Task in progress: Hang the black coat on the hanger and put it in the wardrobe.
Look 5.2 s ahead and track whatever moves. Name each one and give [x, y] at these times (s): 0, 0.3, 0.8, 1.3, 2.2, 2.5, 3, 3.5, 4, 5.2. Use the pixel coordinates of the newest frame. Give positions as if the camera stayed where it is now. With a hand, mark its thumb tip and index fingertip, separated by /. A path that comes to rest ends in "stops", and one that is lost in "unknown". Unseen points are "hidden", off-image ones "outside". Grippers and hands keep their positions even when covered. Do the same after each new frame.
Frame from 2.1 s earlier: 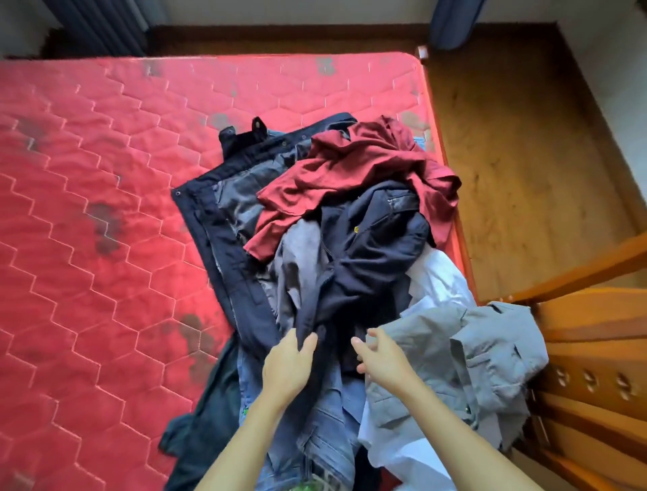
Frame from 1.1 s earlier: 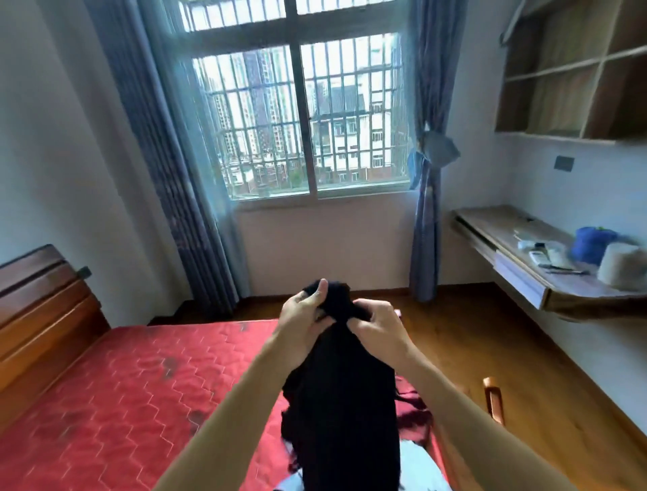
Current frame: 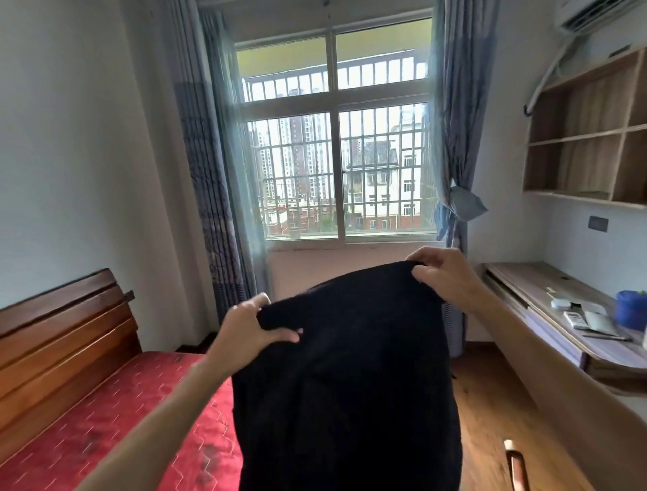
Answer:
black coat: [349, 390] [314, 392] [307, 373] [259, 383] outside hidden hidden hidden hidden hidden
left hand: [297, 342]/[271, 323] [243, 316]/[253, 279] [159, 326]/[170, 316] [119, 284]/[109, 285] unknown
right hand: [414, 272]/[402, 266] [402, 293]/[380, 271] [394, 235]/[367, 242] [357, 313]/[360, 285] [116, 385]/[130, 373] outside unknown

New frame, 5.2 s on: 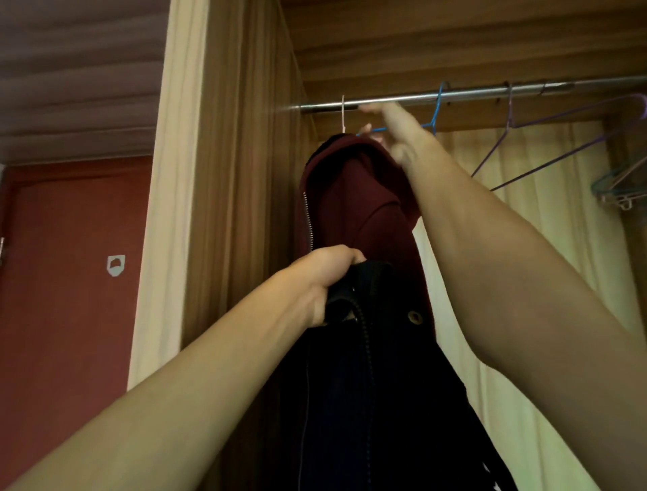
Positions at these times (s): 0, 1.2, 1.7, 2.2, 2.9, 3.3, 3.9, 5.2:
black coat: [384, 390] outside hidden hidden hidden hidden hidden hidden
blue hanger: [425, 126] outside hidden hidden hidden hidden hidden hidden
left hand: [365, 275]/[366, 276] outside unknown
right hand: [358, 113]/[357, 124] outside unknown

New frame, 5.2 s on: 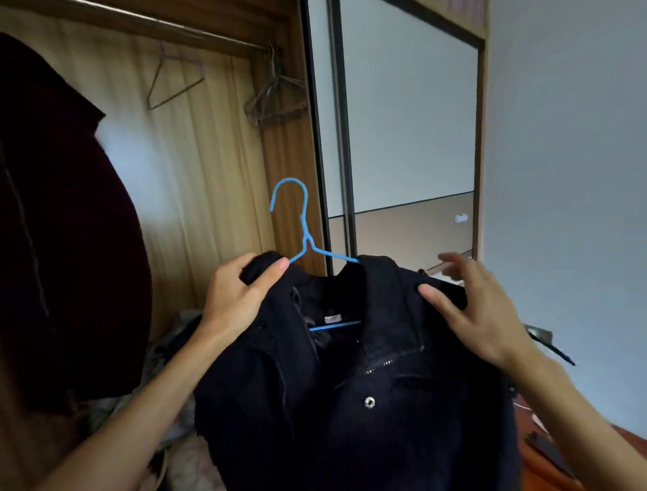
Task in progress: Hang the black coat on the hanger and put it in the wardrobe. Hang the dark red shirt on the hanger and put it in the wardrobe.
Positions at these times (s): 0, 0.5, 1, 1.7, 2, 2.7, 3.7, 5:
black coat: [359, 390] [259, 293] [237, 220] [182, 180] [154, 159] [150, 172] [145, 189] hidden
blue hanger: [313, 283] [224, 212] [193, 154] [142, 95] [112, 53] [89, 69] [76, 95] hidden
left hand: [285, 259]/[276, 272] [237, 200]/[231, 218] [209, 148]/[201, 149] [147, 89]/[163, 109] [125, 66]/[109, 58] [118, 102]/[101, 86] [242, 219]/[248, 226] unknown
right hand: [423, 283]/[434, 273] [307, 209]/[307, 232] [299, 127]/[298, 149] [184, 79]/[183, 87] [151, 40]/[149, 44] [127, 57]/[135, 59] [296, 224]/[296, 217] unknown

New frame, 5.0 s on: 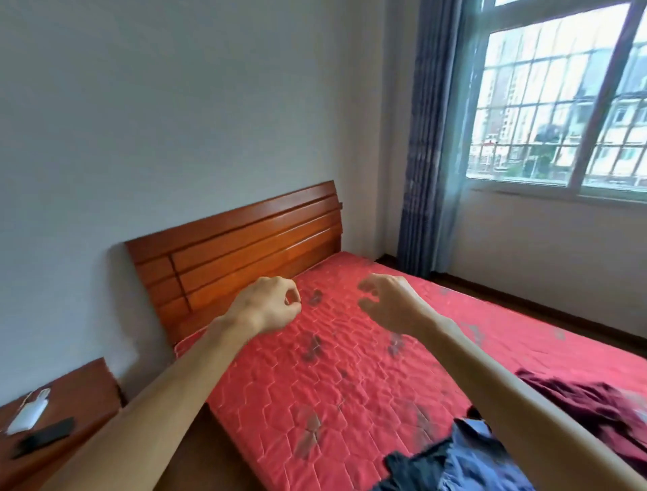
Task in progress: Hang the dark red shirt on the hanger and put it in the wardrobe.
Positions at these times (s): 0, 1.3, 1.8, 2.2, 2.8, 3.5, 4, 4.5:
dark red shirt: [591, 410] [591, 410] [591, 410] [591, 410] [549, 402] [513, 415] [469, 397] [464, 379]
left hand: [302, 303]/[300, 303] [492, 383]/[498, 382] [477, 397]/[481, 399] [470, 419]/[475, 423] [473, 394]/[477, 398] [524, 347]/[533, 339] [483, 300]/[486, 302] [404, 251]/[406, 253]
right hand: [364, 301]/[360, 293] [525, 405]/[524, 401] [506, 402]/[504, 404] [490, 406]/[490, 403] [499, 392]/[499, 381] [519, 355]/[503, 361] [540, 372]/[543, 364] outside/[643, 329]

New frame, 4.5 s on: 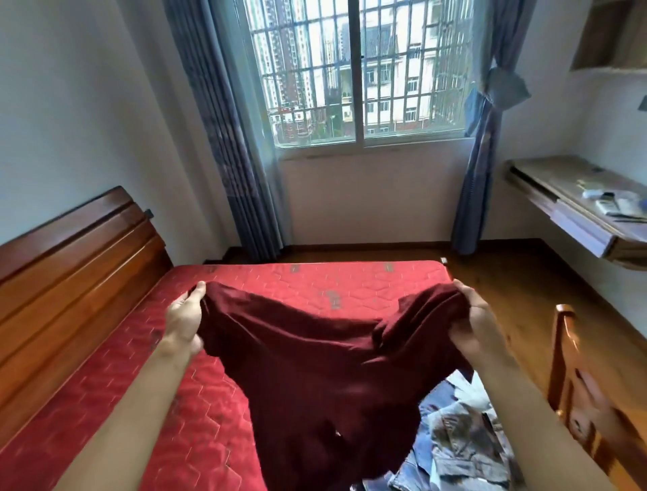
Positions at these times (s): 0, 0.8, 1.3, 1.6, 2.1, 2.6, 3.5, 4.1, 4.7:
dark red shirt: [332, 380] [363, 356] [338, 333] [339, 339] [384, 342] [353, 328] [276, 339] [189, 412] outside
left hand: [207, 284]/[209, 286] [356, 273]/[356, 257] [311, 232]/[306, 230] [279, 245]/[262, 238] [339, 243]/[344, 254] [294, 226]/[294, 235] [163, 282]/[147, 271] outside unknown
right hand: [452, 277]/[445, 282] [367, 244]/[356, 238] [377, 296]/[377, 306] [378, 229]/[373, 246] [356, 235]/[361, 242] [378, 289]/[393, 293] [290, 250]/[296, 257] [202, 279]/[220, 278] outside

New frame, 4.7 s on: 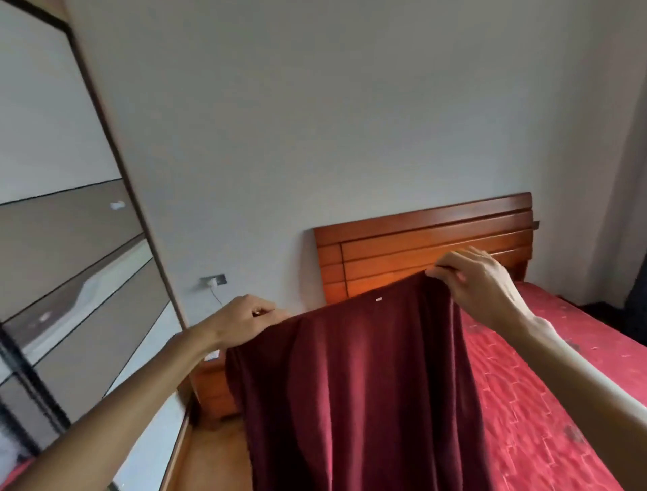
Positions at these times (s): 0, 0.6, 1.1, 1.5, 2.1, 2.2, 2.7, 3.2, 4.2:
dark red shirt: [364, 395] [117, 430] outside outside outside outside outside outside outside
left hand: [291, 312]/[262, 327] outside outside outside outside outside outside outside outside
right hand: [428, 270]/[438, 274] [155, 273]/[184, 273] [35, 322]/[62, 323] outside outside outside outside outside outside

